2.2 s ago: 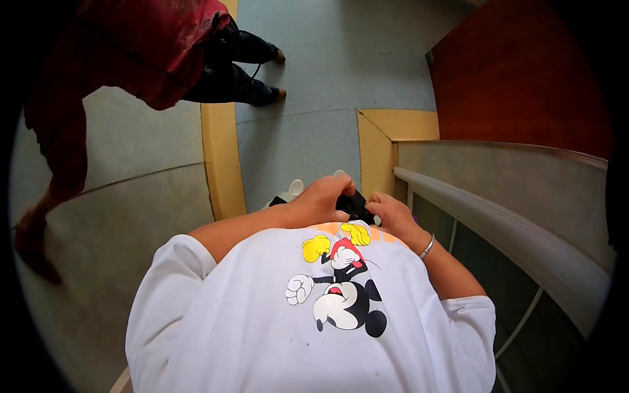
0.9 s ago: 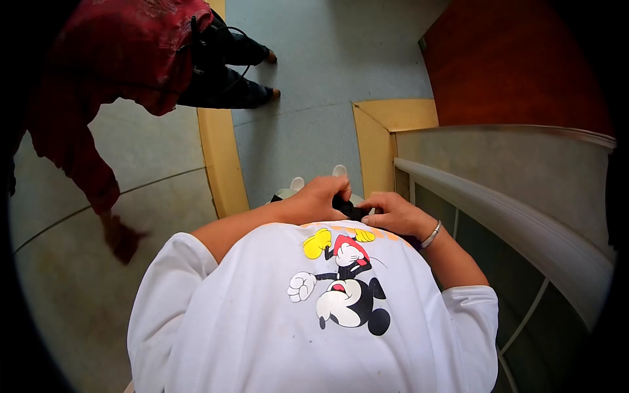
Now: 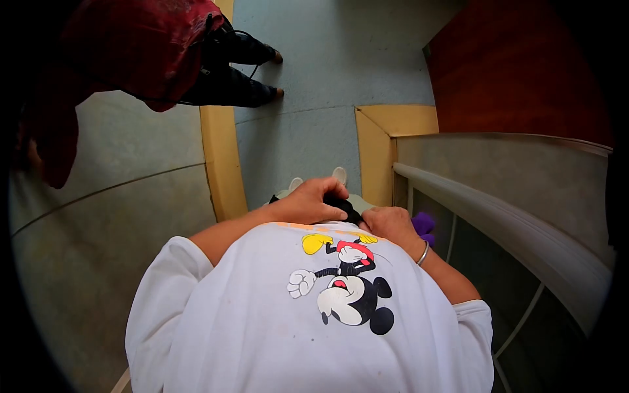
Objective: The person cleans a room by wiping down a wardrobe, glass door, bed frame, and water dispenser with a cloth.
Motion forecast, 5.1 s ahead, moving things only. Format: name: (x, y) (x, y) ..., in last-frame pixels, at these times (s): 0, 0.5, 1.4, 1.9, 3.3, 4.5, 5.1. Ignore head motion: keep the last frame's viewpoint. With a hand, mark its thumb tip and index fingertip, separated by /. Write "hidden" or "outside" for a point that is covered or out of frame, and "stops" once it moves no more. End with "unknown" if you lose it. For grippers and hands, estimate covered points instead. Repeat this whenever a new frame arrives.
purple cloth: (424, 227) (418, 225) (424, 224) (424, 224) hidden (382, 216) (402, 204)
left hand: (342, 215)/(343, 200) (348, 229)/(356, 205) (358, 224)/(353, 206) (355, 215)/(355, 204) (335, 195)/(338, 191) (337, 200)/(341, 198) (336, 187)/(338, 187)
right hand: (362, 226)/(371, 225) (360, 226)/(370, 225) (367, 224)/(377, 224) (361, 222)/(376, 222) (348, 203)/(349, 204) (346, 185)/(348, 190) (337, 205)/(343, 197)

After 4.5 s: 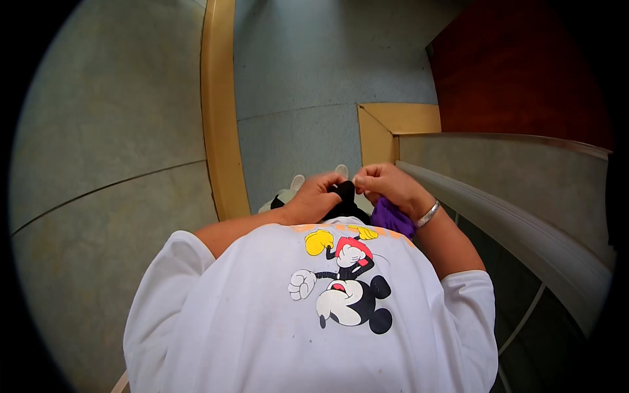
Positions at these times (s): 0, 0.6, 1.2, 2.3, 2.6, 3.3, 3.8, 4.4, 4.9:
purple cloth: (392, 217) (411, 205) (418, 181) (406, 173) (408, 178) (410, 187) (406, 191) (422, 213) (432, 229)
left hand: (347, 200)/(351, 199) (345, 188)/(347, 187) (350, 223)/(352, 207) (346, 217)/(346, 198) (340, 214)/(336, 193) (344, 200)/(343, 191) (343, 206)/(343, 191) (343, 197)/(343, 191) (366, 180)/(368, 180)
right hand: (356, 186)/(358, 190) (347, 206)/(352, 197) (365, 201)/(362, 197) (366, 198)/(368, 199) (367, 194)/(369, 193) (361, 198)/(365, 187) (357, 200)/(356, 195) (387, 230)/(386, 226) (383, 220)/(384, 212)

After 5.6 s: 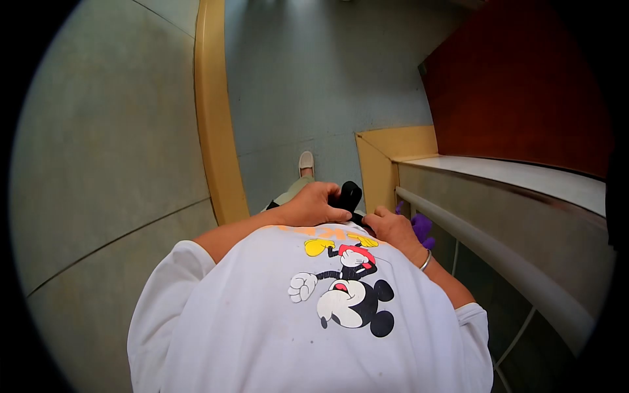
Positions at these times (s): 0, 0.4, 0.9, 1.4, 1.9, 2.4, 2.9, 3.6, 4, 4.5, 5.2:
purple cloth: (422, 229) (377, 177) (353, 148) (386, 115) (418, 133) (408, 139) (403, 141) (405, 156) (406, 141) stops
left hand: (347, 217)/(341, 207) (306, 165)/(307, 163) (291, 143)/(295, 135) (326, 111)/(322, 117) (353, 133)/(351, 130) (340, 141)/(339, 142) (329, 141)/(331, 141) (331, 160)/(330, 151) (346, 147)/(343, 137) (355, 148)/(353, 141) (353, 139)/(349, 133)
right hand: (364, 231)/(365, 225) (326, 177)/(334, 178) (304, 154)/(312, 153) (336, 124)/(346, 124) (370, 139)/(380, 139) (361, 153)/(367, 151) (353, 153)/(360, 151) (356, 161)/(365, 160) (362, 155)/(369, 152) (362, 148)/(366, 145) (356, 131)/(355, 126)

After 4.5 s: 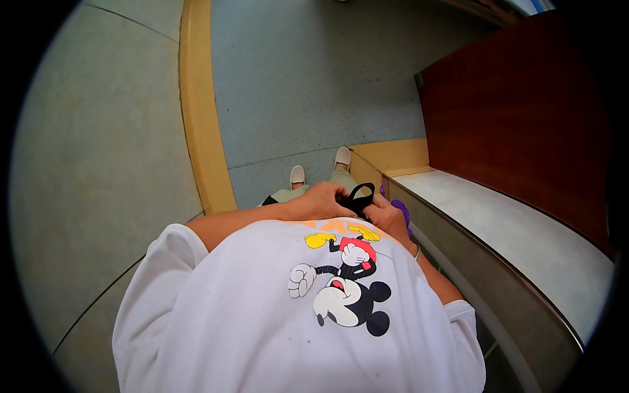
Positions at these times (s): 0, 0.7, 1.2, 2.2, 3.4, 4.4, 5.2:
purple cloth: (400, 211) (399, 208) (398, 205) hidden (442, 228) (377, 200) hidden
left hand: (353, 219)/(350, 206) (351, 213)/(347, 199) (347, 214)/(344, 205) (336, 210)/(338, 194) (319, 204)/(327, 191) (245, 197)/(241, 197) (219, 245)/(221, 254)
right hand: (359, 219)/(363, 216) (354, 205)/(354, 198) (347, 207)/(350, 203) (356, 220)/(358, 218) (444, 205)/(444, 201) (378, 204)/(381, 202) (401, 308)/(406, 309)

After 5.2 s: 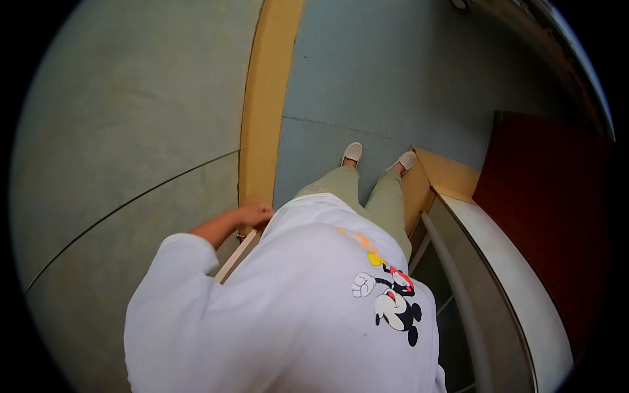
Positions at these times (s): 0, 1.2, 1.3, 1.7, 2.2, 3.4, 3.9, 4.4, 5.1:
purple cloth: hidden (443, 373) outside outside outside outside outside (367, 392) (366, 332)
left hand: (275, 218)/(273, 227) (454, 379)/(454, 371) outside (454, 392)/outside outside outside outside outside/(370, 390) (375, 332)/(385, 322)
right hand: (412, 325)/(415, 327) (380, 355)/(380, 353) (371, 349)/(370, 347) (318, 297)/(314, 297) (355, 324)/(353, 322) (303, 313)/(302, 311) (292, 293)/(291, 291) (328, 338)/(330, 336) (372, 340)/(383, 335)

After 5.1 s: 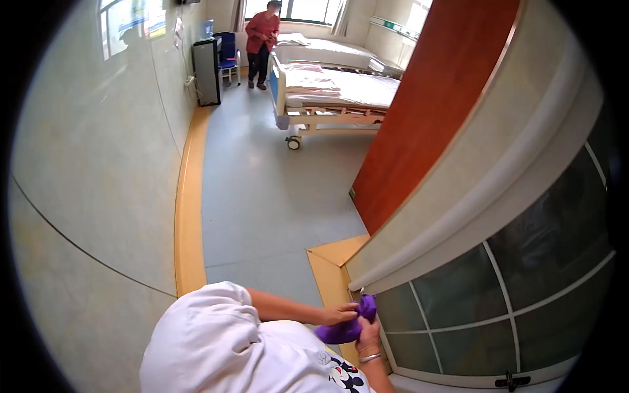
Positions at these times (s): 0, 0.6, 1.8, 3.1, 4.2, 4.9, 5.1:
purple cloth: (350, 323) (511, 118) (462, 122) (470, 116) (477, 122) (378, 151) (412, 79)
left hand: (355, 314)/(359, 307) (239, 259)/(242, 262) (350, 59)/(380, 61) (284, 47)/(291, 46) (301, 66)/(304, 60) (290, 135)/(293, 135) (290, 137)/(293, 138)
right hand: (359, 317)/(363, 306) (523, 104)/(525, 84) (465, 129)/(464, 115) (466, 120)/(473, 112) (467, 128)/(479, 129) (384, 150)/(385, 146) (415, 81)/(415, 74)

